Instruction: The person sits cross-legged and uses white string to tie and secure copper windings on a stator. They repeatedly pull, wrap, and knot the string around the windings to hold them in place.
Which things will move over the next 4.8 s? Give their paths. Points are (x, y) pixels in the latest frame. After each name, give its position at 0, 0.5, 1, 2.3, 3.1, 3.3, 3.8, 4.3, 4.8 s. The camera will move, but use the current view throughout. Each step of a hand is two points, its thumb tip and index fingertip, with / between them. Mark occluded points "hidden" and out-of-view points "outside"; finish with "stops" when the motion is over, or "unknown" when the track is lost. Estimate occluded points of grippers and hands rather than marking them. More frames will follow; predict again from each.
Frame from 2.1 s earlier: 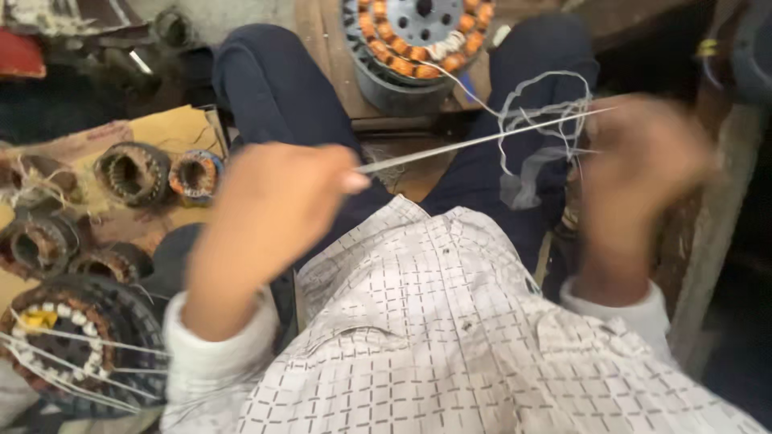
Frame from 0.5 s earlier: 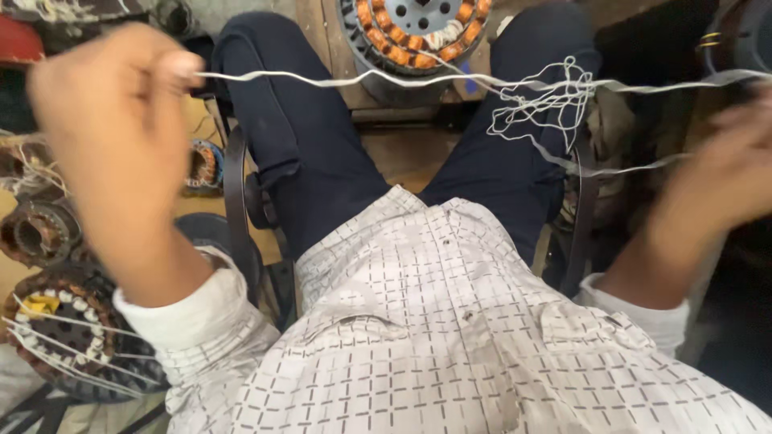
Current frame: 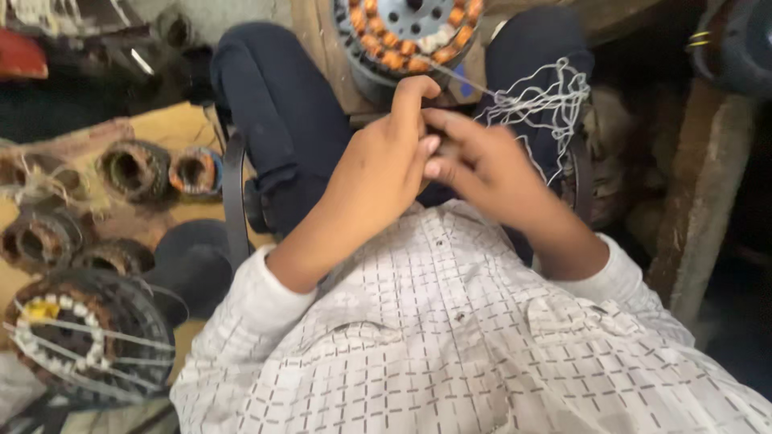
long white string: (525, 106) (498, 109) hidden (526, 117) (532, 100) (529, 116) (513, 105) (510, 96) (513, 99)
left hand: (435, 139)/(437, 98) (423, 79)/(421, 71) (365, 83)/(362, 83) (420, 95)/(402, 70) (403, 196)/(383, 202) (427, 222)/(399, 239) (406, 197)/(402, 209) (419, 201)/(414, 211) (409, 187)/(406, 184)
right hand: (429, 163)/(432, 107) (466, 50)/(473, 51) unknown

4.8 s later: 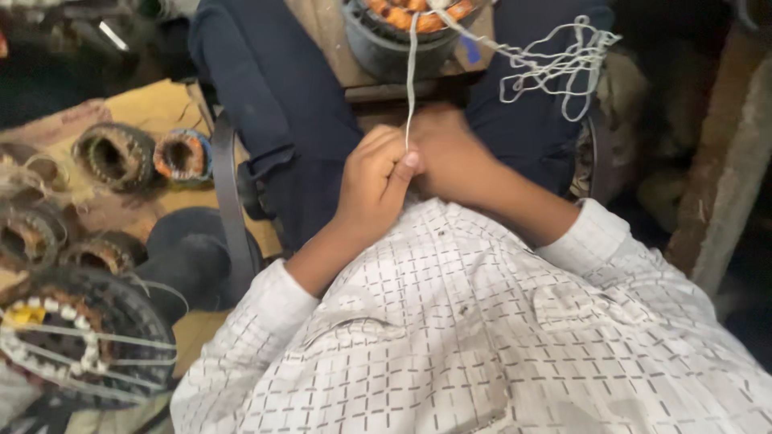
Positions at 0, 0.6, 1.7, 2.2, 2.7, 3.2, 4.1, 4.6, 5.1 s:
long white string: (513, 58) (505, 60) (450, 53) (453, 54) (446, 73) (400, 78) (404, 60) (408, 95) (429, 101)
left hand: (410, 158)/(406, 155) (404, 162)/(397, 177) (398, 123)/(404, 129) (416, 128)/(420, 138) (413, 121)/(419, 133) (409, 120)/(409, 139) (397, 119)/(392, 134) (384, 155)/(380, 164) (377, 160)/(364, 162)
right hand: (399, 163)/(407, 155) (422, 120)/(409, 130) (398, 155)/(398, 157) (406, 128)/(396, 101) (409, 137)/(417, 124) (396, 152)/(402, 142) (420, 85)/(407, 98) (398, 201)/(393, 144) (443, 180)/(430, 160)

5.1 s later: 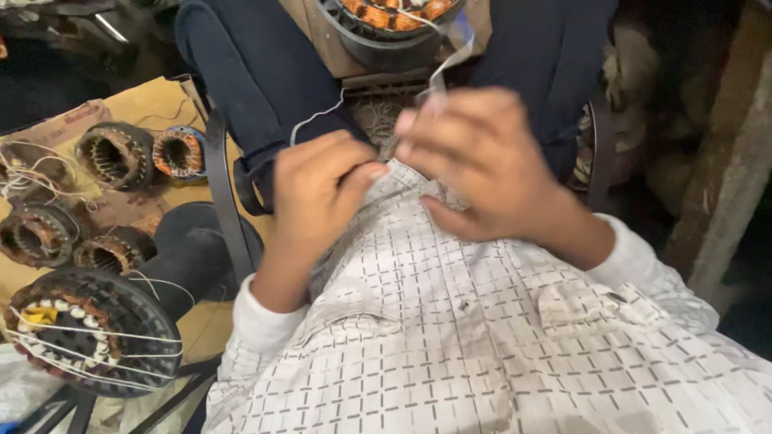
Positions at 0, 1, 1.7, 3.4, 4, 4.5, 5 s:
long white string: (428, 87) (350, 107) (366, 111) hidden hidden (254, 119) (246, 124)
left hand: (375, 152)/(361, 154) (224, 87)/(240, 105) (238, 90)/(248, 107) (402, 35)/(386, 14) (398, 44)/(382, 32) (404, 14)/(391, 22) (369, 41)/(342, 18)
right hand: (446, 172)/(431, 152) (424, 96)/(428, 102) (685, 172)/(637, 164) unknown

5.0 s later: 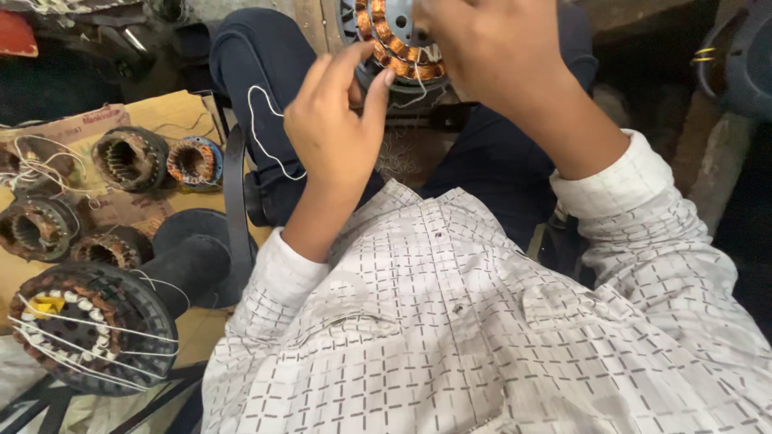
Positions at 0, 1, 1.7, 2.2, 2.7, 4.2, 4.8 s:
long white string: (275, 130) (291, 127) (291, 120) (283, 126) (271, 130) (366, 130) (393, 139)
left hand: (390, 68)/(369, 47) (420, 86)/(418, 73) (411, 52)/(397, 60) (415, 55)/(405, 69) (375, 48)/(373, 79) (398, 182)/(392, 190) (379, 148)/(390, 122)
right hand: (446, 17)/(434, 18) (433, 55)/(439, 53) (419, 52)/(417, 38) (413, 79)/(410, 71) (399, 121)/(409, 114) (430, 135)/(412, 140) (395, 201)/(397, 204)

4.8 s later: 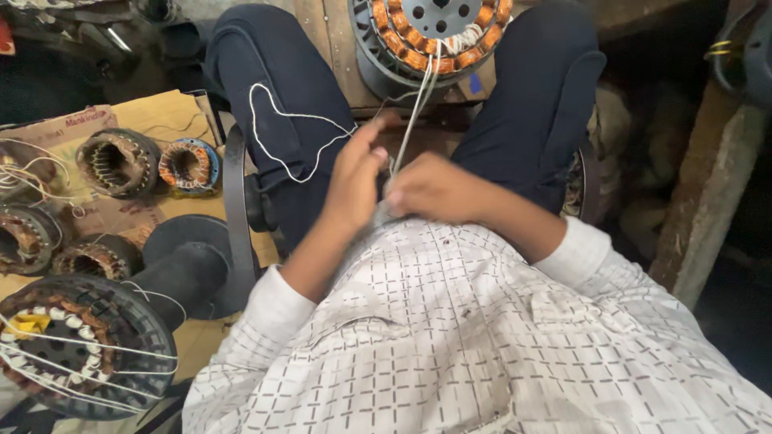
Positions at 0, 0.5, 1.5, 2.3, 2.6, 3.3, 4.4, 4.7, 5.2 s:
long white string: (392, 139) (383, 121) (390, 117) (374, 130) (397, 134) (371, 120) (405, 148) (423, 168) (392, 138)
left hand: (381, 149)/(392, 121) (388, 141)/(386, 142) (429, 170)/(432, 131) (376, 134)/(389, 129) (407, 151)/(416, 134) (350, 129)/(363, 137) (420, 187)/(412, 194) (421, 185)/(414, 181) (377, 144)/(376, 156)
right hand: (395, 202)/(396, 205) (416, 139)/(401, 135) (472, 112)/(461, 123) (408, 168)/(406, 160) (419, 147)/(412, 141) (459, 118)/(445, 121) (435, 162)/(430, 132) (482, 94)/(479, 107) (534, 73)/(539, 104)

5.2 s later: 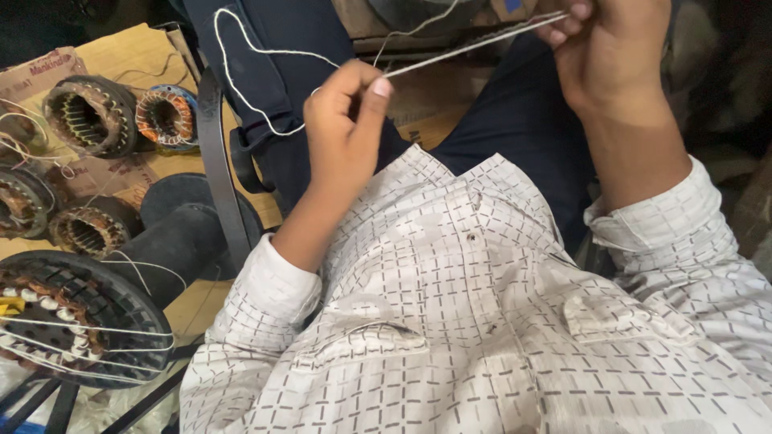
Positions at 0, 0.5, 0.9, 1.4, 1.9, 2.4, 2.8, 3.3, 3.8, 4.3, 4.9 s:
long white string: (404, 70) (428, 98) (440, 93) (448, 69) (443, 81) (448, 88) (452, 64) (453, 48) (436, 52) (412, 62) (430, 69)
left hand: (385, 78)/(384, 94) (426, 120)/(416, 120) (432, 116)/(421, 108) (454, 138)/(445, 143) (431, 149)/(434, 136) (454, 178)/(446, 154) (442, 55)/(445, 57) (459, 47)/(457, 47) (430, 107)/(418, 113) (374, 63)/(384, 83) (363, 55)/(370, 86)
right hand: outside/(595, 16) outside/(592, 18) (508, 80)/(512, 86) (463, 128)/(466, 118) (506, 102)/(516, 91) (457, 129)/(450, 132) (456, 123)/(468, 112) (462, 125)/(474, 112) outside/(483, 2) (554, 61)/(527, 72) (568, 152)/(553, 164)

